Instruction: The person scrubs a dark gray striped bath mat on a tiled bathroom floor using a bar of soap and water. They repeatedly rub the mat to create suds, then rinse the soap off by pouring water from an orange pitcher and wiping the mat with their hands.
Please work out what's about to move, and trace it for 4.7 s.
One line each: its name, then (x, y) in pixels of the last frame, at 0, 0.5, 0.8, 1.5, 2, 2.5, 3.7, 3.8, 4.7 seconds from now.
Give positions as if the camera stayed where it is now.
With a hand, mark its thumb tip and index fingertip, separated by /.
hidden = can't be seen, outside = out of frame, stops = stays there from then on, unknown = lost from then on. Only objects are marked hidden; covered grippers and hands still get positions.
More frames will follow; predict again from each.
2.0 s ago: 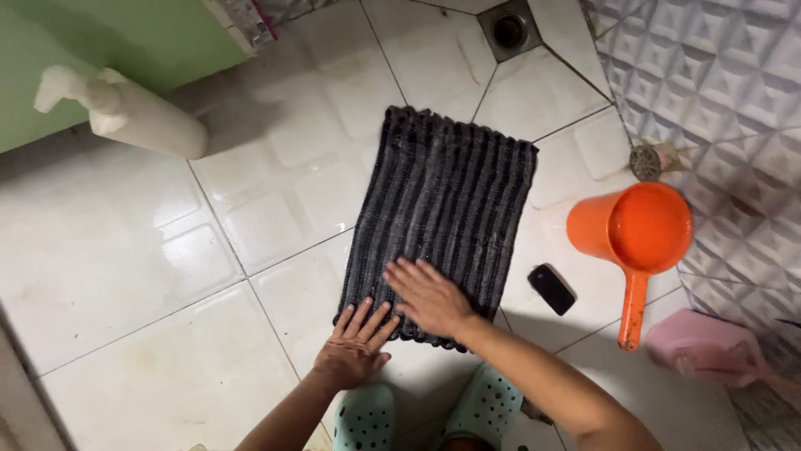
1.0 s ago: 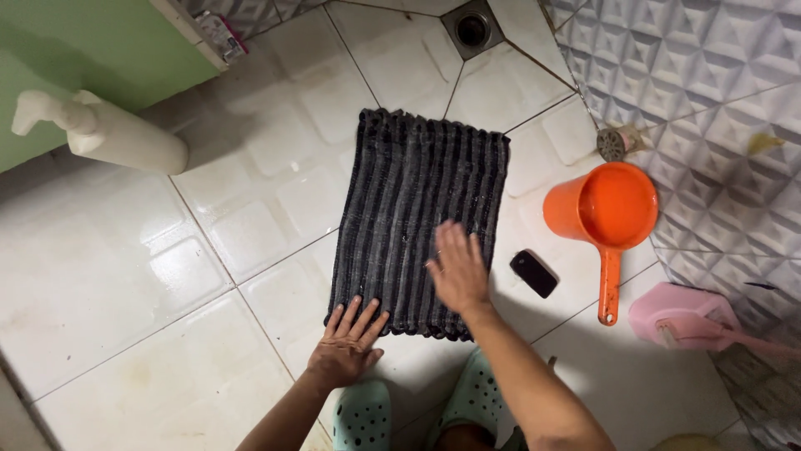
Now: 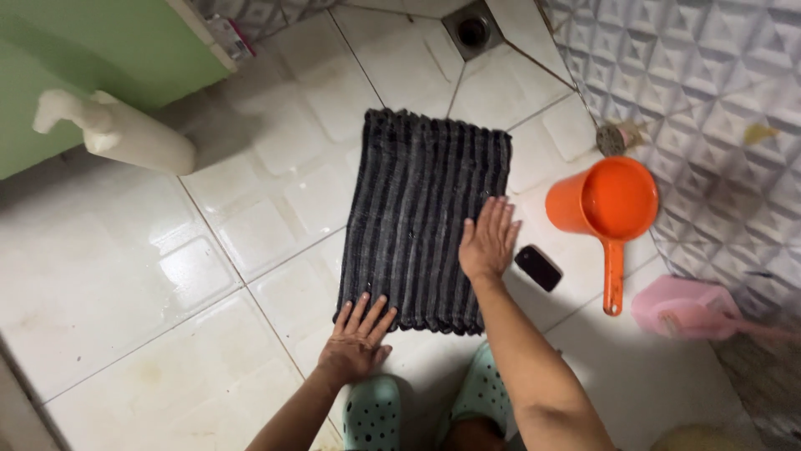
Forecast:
black scrub brush: (538, 267) (538, 267) (538, 267) (538, 267) (485, 268) (377, 267) (362, 264) (359, 256) (387, 139)
left hand: (389, 348)/(392, 310) (388, 352)/(391, 315) (392, 349)/(396, 310) (393, 348)/(393, 308) (397, 344)/(397, 305) (399, 340)/(406, 307) (396, 340)/(402, 312) (398, 338)/(406, 305) (377, 292)/(383, 269)
right hand: (468, 219)/(495, 197) (391, 189)/(403, 158) (382, 175)/(400, 143) (516, 279)/(511, 245) (476, 283)/(473, 248) (400, 291)/(365, 269) (375, 292)/(347, 271) (373, 278)/(344, 262) (385, 162)/(378, 136)

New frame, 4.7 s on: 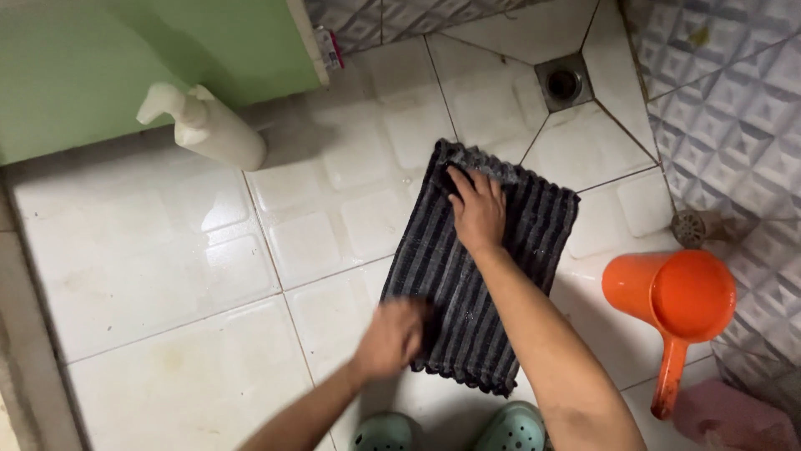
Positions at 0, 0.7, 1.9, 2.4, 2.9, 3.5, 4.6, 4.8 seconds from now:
black scrub brush: (463, 179) (465, 188) (419, 343) (524, 219) (483, 311) (533, 259) (533, 302) (572, 240)
left hand: (418, 332)/(429, 309) (426, 182)/(453, 160) (449, 208)/(460, 166) (474, 205)/(504, 194) (499, 232)/(510, 191) (482, 229)/(513, 212) (501, 239)/(521, 215) (517, 224)/(549, 212)
right hand: (451, 197)/(451, 170) (449, 210)/(447, 183) (416, 362)/(403, 337) (501, 236)/(501, 211) (478, 339)/(459, 309) (515, 282)/(518, 257) (521, 322)/(516, 299) (556, 261)/(558, 236)

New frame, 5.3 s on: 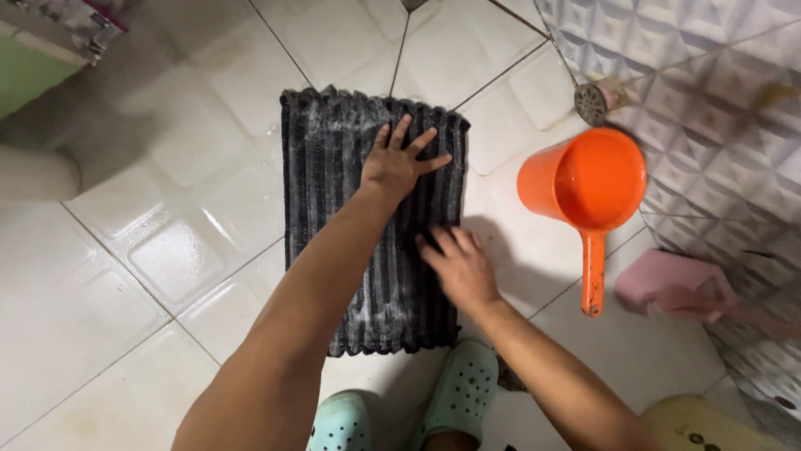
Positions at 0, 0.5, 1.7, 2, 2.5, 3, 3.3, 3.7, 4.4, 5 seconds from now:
black scrub brush: (433, 243) (443, 275) (455, 284) (442, 283) (413, 297) (422, 210) (437, 126) (433, 142) (432, 294) (444, 127)
left hand: (400, 179)/(451, 155) (402, 199)/(423, 165) (336, 337)/(342, 321) (413, 356)/(418, 335) (437, 357)/(433, 323) (442, 360)/(436, 323) (443, 362)/(436, 324) (442, 361)/(437, 323) (446, 359)/(433, 322) (444, 367)/(433, 328)
right hand: (447, 260)/(419, 240) (447, 300)/(434, 272) (458, 302)/(451, 272) (441, 300)/(444, 271) (417, 314)/(401, 293) (420, 229)/(409, 208) (435, 147)/(423, 124) (430, 162)/(425, 135) (435, 307)/(425, 289) (444, 149)/(434, 125)

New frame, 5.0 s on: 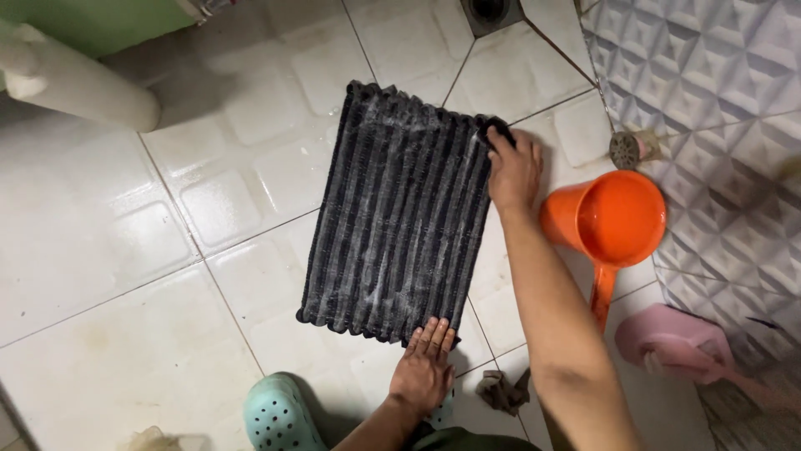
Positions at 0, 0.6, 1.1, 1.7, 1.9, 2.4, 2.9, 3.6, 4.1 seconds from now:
black scrub brush: (498, 134) (410, 294) (423, 206) (423, 189) (383, 278) (401, 182) (390, 183) (365, 211) (377, 114)
left hand: (454, 367)/(449, 327) (423, 352)/(411, 318) (422, 359)/(410, 324) (410, 344)/(399, 310) (399, 338)/(389, 305) (397, 342)/(388, 307) (386, 334)/(375, 298) (377, 334)/(363, 299) (377, 334)/(362, 298)
right hand: (493, 155)/(489, 130) (415, 309)/(396, 291) (429, 227)/(409, 211) (418, 207)/(409, 185) (387, 293)/(370, 278) (405, 199)/(386, 185) (389, 201)/(378, 179) (375, 228)/(349, 213) (378, 134)/(366, 113)

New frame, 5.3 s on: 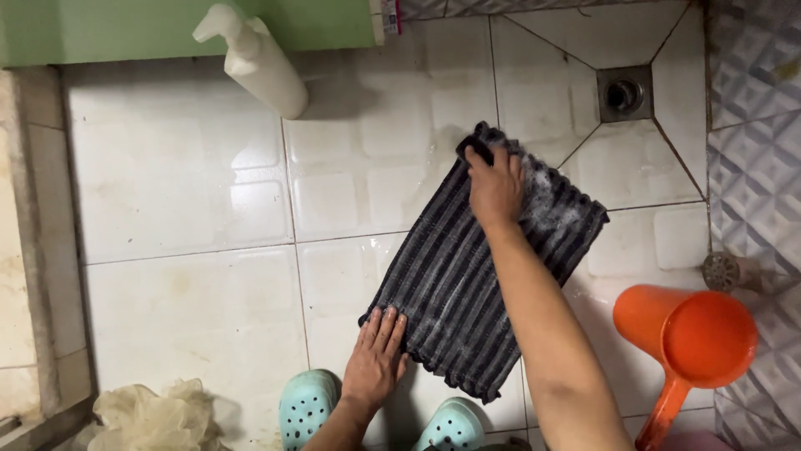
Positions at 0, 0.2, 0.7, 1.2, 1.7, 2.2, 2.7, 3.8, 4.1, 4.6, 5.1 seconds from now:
black scrub brush: (477, 153) (478, 162) (449, 221) (423, 281) (501, 234) (548, 156) (492, 192) (456, 209) (473, 161) (502, 128) (514, 297)
left hand: (407, 356)/(400, 317) (406, 354)/(399, 315) (404, 355)/(400, 317) (406, 355)/(401, 317) (445, 373)/(451, 335) (444, 376)/(454, 340) (435, 359)/(443, 320) stops
right hand: (471, 169)/(466, 149) (470, 179)/(470, 153) (441, 234)/(440, 215) (415, 297)/(411, 275) (493, 249)/(488, 227) (536, 169)/(543, 149) (486, 212)/(486, 190) (455, 224)/(447, 201) (468, 180)/(463, 157) (495, 138)/(500, 116) (503, 312)/(511, 292)

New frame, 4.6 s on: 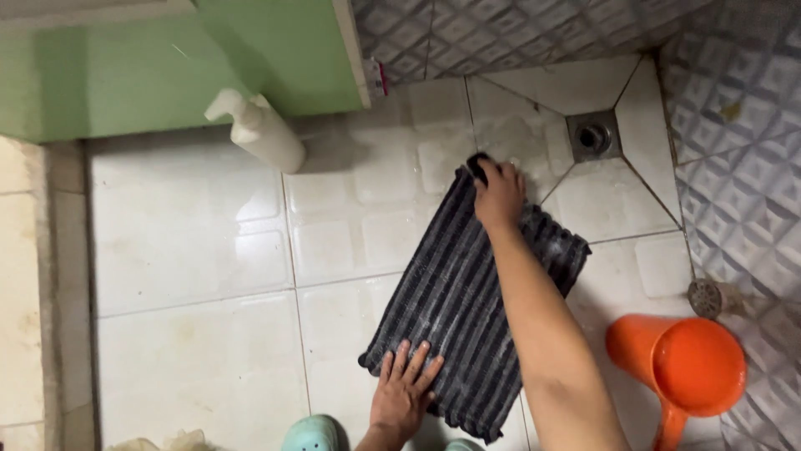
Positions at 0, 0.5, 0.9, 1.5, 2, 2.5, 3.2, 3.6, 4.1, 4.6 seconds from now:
black scrub brush: (482, 168) (504, 328) (521, 328) (585, 232) (513, 303) (556, 213) (504, 233) (543, 190) (516, 351) (568, 262)
left hand: (433, 395)/(440, 357) (431, 396)/(437, 354) (480, 436)/(491, 403) (481, 442)/(494, 411) (482, 444)/(494, 410) (479, 441)/(491, 408) (473, 444)/(492, 410) (472, 442)/(493, 412) (482, 447)/(493, 405) (490, 450)/(497, 410)
right hand: (477, 178)/(480, 157) (495, 343)/(501, 323) (512, 343)/(512, 324) (576, 242)/(582, 224) (505, 315)/(500, 296) (547, 224)/(549, 207) (499, 249)/(496, 231) (535, 203)/(538, 186) (509, 365)/(507, 344) (563, 274)/(560, 258)

